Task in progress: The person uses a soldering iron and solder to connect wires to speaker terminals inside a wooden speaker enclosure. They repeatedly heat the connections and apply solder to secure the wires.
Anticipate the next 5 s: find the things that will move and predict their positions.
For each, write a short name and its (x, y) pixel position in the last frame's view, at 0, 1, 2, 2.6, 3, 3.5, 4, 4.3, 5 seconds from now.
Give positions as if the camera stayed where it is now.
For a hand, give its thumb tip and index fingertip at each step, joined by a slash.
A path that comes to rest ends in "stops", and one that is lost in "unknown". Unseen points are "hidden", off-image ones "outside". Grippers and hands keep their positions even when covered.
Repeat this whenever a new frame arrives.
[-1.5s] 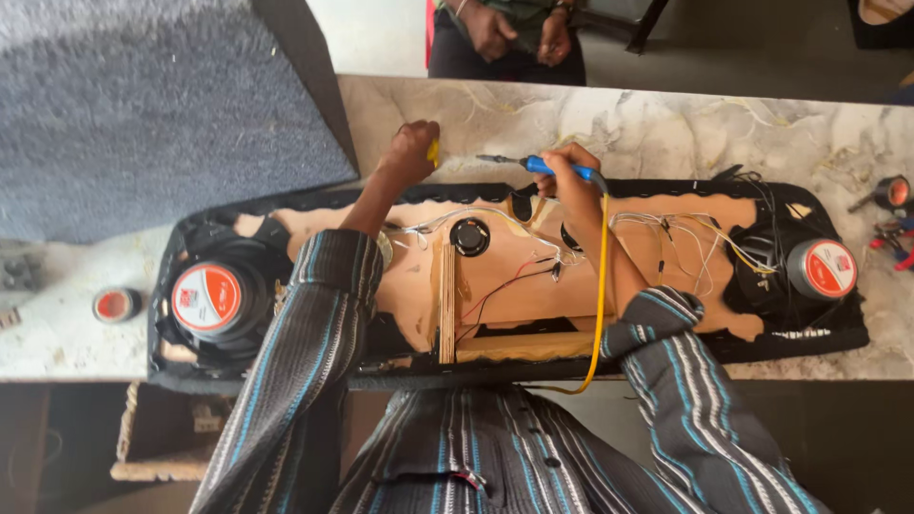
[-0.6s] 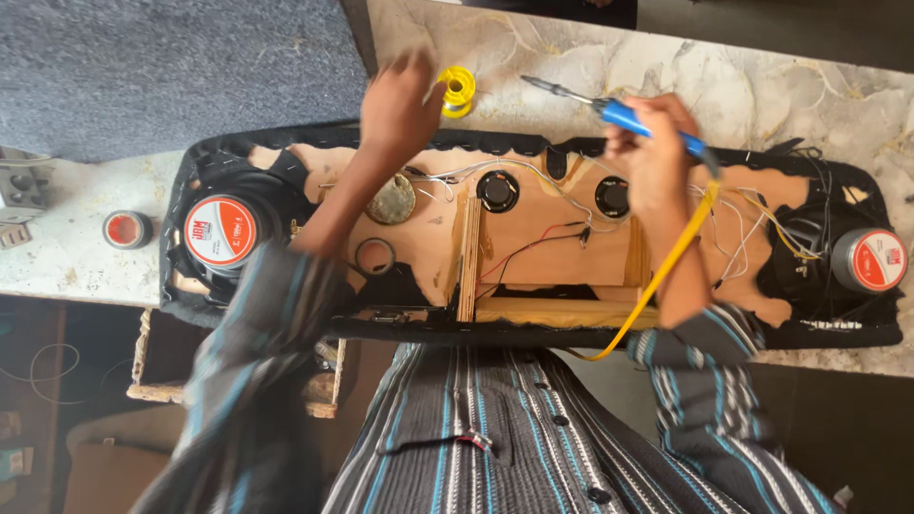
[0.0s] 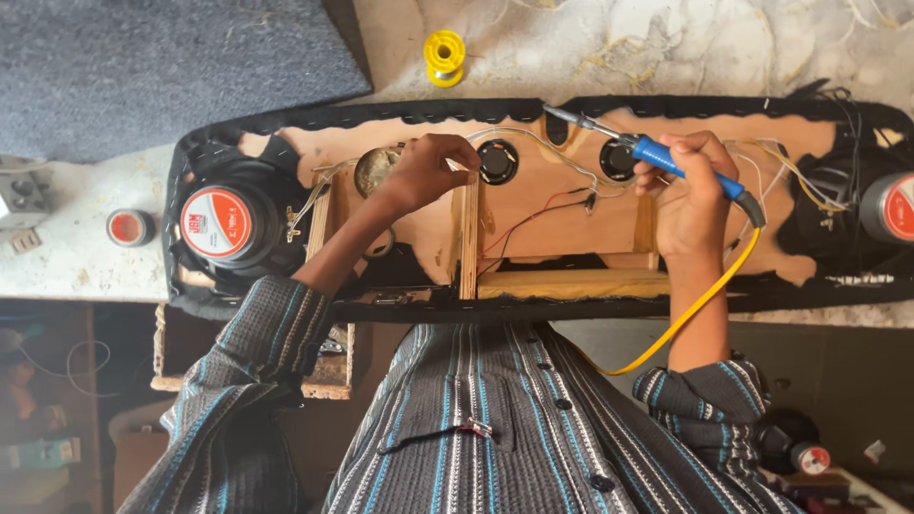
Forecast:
blue soldering iron with yellow cord: (654, 153) (586, 147) (587, 145) (588, 146) (596, 145) (600, 145) (602, 144) (612, 147) (635, 172)
white speaker wire: (457, 163) (480, 140) (485, 139) (485, 140) (483, 140) (448, 160) (455, 145) (462, 134) (472, 130)
left hand: (469, 179)/(470, 169) (483, 133)/(483, 134) (488, 133)/(487, 133) (487, 133)/(487, 135) (485, 135)/(486, 135) (452, 164)/(431, 145) (469, 143)/(467, 136) (468, 139)/(473, 129) (468, 150)/(471, 147)
right hand: (684, 148)/(674, 147) (591, 134)/(592, 141) (594, 132)/(592, 139) (596, 131)/(593, 139) (603, 131)/(601, 139) (613, 133)/(605, 137) (621, 131)/(611, 135) (631, 137)/(623, 140) (656, 164)/(647, 164)

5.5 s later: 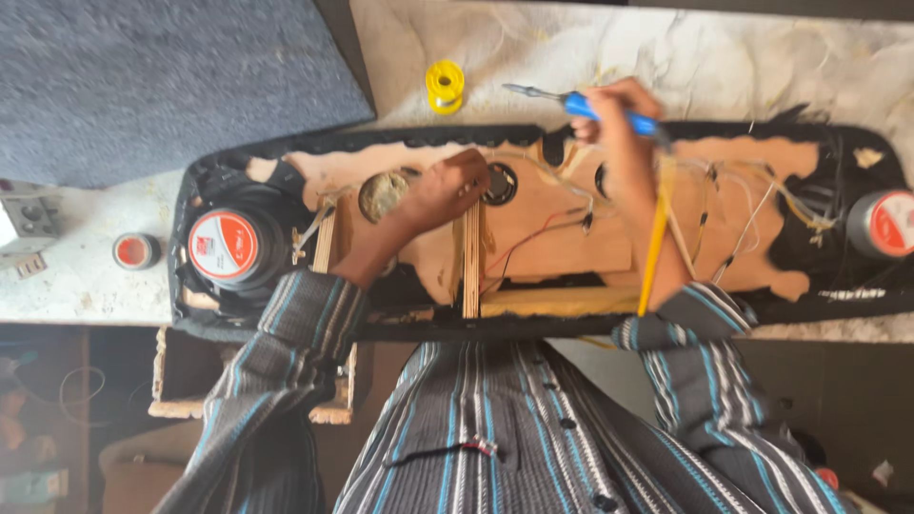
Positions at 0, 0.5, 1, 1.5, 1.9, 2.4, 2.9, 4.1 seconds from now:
blue soldering iron with yellow cord: (586, 106) (547, 100) (543, 98) (584, 101) (637, 185) (637, 198) (640, 204) (560, 205)
white speaker wire: (468, 187) (473, 190) (475, 188) (416, 175) (421, 179) (425, 176) (418, 178) (418, 174)
left hand: (485, 187)/(484, 179) (483, 188)/(479, 186) (482, 189)/(482, 186) (476, 184)/(473, 182) (480, 185)/(476, 167) (486, 180)/(482, 161) (476, 187)/(472, 174) (480, 178)/(471, 165)
right hand: (596, 97)/(592, 105) (553, 87)/(552, 98) (548, 86)/(547, 96) (601, 94)/(591, 98) (659, 179)/(652, 177) (655, 192)/(647, 190) (660, 199)/(651, 197) (567, 195)/(563, 198)

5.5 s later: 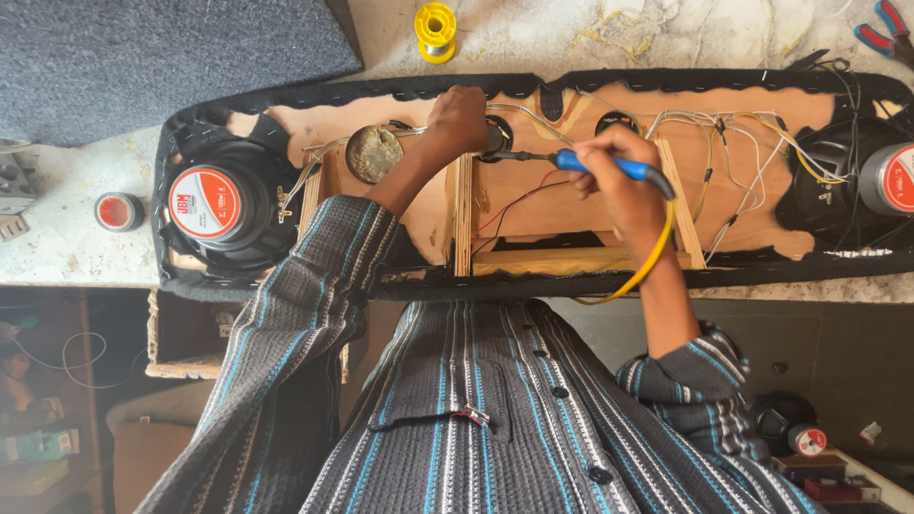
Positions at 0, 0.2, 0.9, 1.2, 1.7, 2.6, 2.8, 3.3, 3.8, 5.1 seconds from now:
blue soldering iron with yellow cord: (574, 161) (622, 173) (633, 183) (639, 185) (561, 158) (546, 154) (536, 149) (527, 140) (555, 155) (602, 186)
right hand: (585, 148)/(581, 154) (637, 164)/(627, 164) (651, 174)/(639, 176) (658, 176)/(644, 177) (566, 146)/(564, 152) (545, 141)/(546, 145) (532, 137)/(537, 143) (523, 128)/(528, 133) (552, 141)/(556, 150) (610, 174)/(603, 175)

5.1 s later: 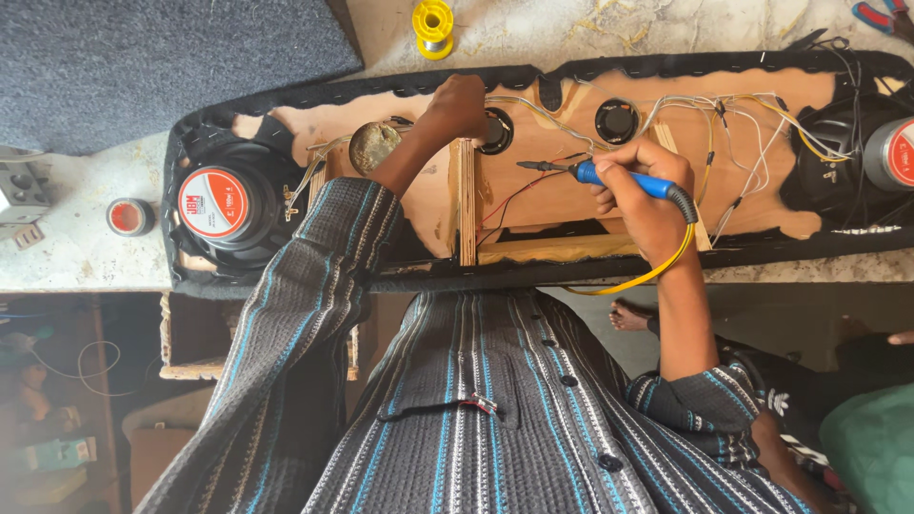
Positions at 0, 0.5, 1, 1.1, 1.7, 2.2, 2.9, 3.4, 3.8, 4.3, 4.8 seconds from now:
blue soldering iron with yellow cord: (597, 173) (603, 176) (596, 173) (596, 172) (600, 175) (636, 176) (892, 280) outside outside outside (896, 137)
white speaker wire: (406, 127) (404, 126) (403, 123) (403, 123) (398, 122) (477, 122) (443, 127) stops
white speaker wire: hidden hidden hidden hidden hidden (599, 90) (571, 106) (638, 114) (735, 72) (712, 101) (637, 113)
left hand: (474, 140)/(468, 121) (477, 137)/(466, 119) (477, 133)/(467, 114) (478, 133)/(468, 114) (478, 135)/(470, 116) (483, 128)/(486, 114) (539, 104)/(538, 98) (614, 77)/(621, 66) (684, 67)/(678, 61) (680, 65)/(673, 68) (593, 83)/(595, 85)
right hand: (604, 161)/(598, 162) (612, 165)/(604, 165) (605, 162)/(598, 164) (605, 161)/(597, 163) (609, 163)/(603, 164) (649, 167)/(639, 165) outside outside outside outside outside

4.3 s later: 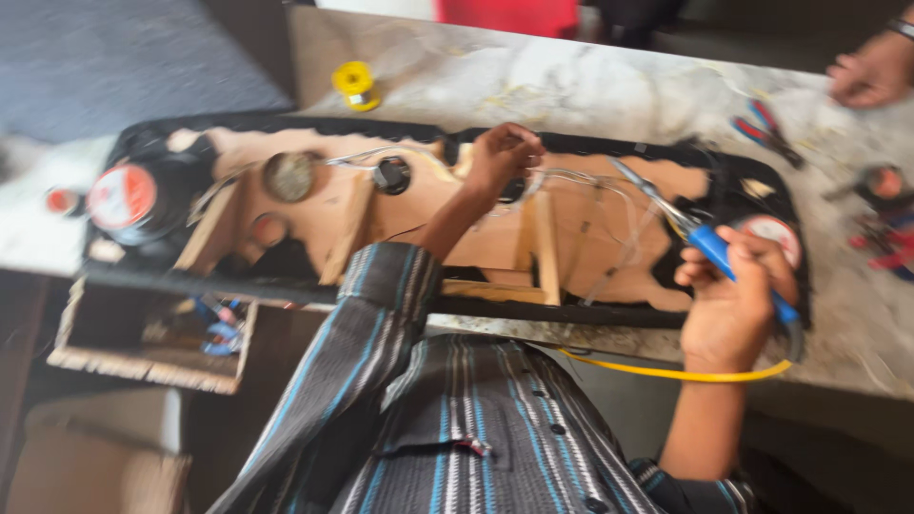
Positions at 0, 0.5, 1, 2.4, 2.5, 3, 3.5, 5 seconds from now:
blue soldering iron with yellow cord: (710, 246) (650, 228) (380, 435) (384, 345) (387, 342) (403, 339) stops
round metal flux tin: (288, 176) (288, 176) (288, 176) (288, 176) (288, 176) (288, 176) (294, 172) (492, 165)
white speaker wire: (537, 174) (466, 173) hidden (470, 242) (464, 234) (441, 202) (500, 204) (501, 182)
left hand: (530, 140)/(527, 142) (450, 142)/(455, 144) outside/(7, 401) (371, 339)/(370, 352) (373, 337)/(371, 351) (308, 400)/(289, 402) (293, 200)/(232, 170) (477, 184)/(470, 123)
right hand: (744, 248)/(734, 240) (675, 243)/(664, 240) (371, 456)/(362, 431) (440, 300)/(438, 303) (440, 208)/(440, 204) (449, 190)/(454, 183) (508, 204)/(511, 200) (511, 156)/(516, 154)

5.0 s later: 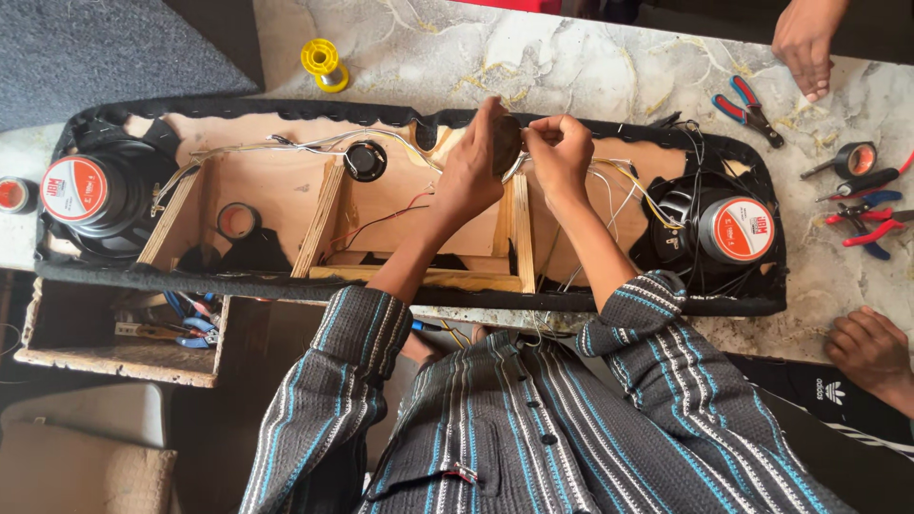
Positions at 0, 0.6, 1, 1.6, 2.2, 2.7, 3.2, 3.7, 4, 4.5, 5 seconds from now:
round metal flux tin: (503, 143) (503, 138) (503, 143) (469, 127) (464, 142) (460, 153) hidden hidden hidden hidden hidden
white speaker wire: (520, 157) (517, 159) (513, 156) (511, 155) (500, 150) (495, 155) stops
left hand: (497, 160)/(493, 96) (499, 149)/(497, 93) (488, 166)/(511, 100) (470, 152)/(459, 87) (492, 141)/(483, 133) (473, 130)/(468, 127) (483, 145)/(484, 133) (483, 149)/(480, 139) (485, 149)/(479, 141) (484, 149)/(482, 144) (483, 145)/(481, 150)
right hand: (527, 131)/(532, 129) (528, 137)/(537, 125) (534, 128)/(543, 131) (521, 127)/(543, 125) (489, 141)/(510, 126) (495, 146)/(510, 128) (495, 142)/(510, 128) stops

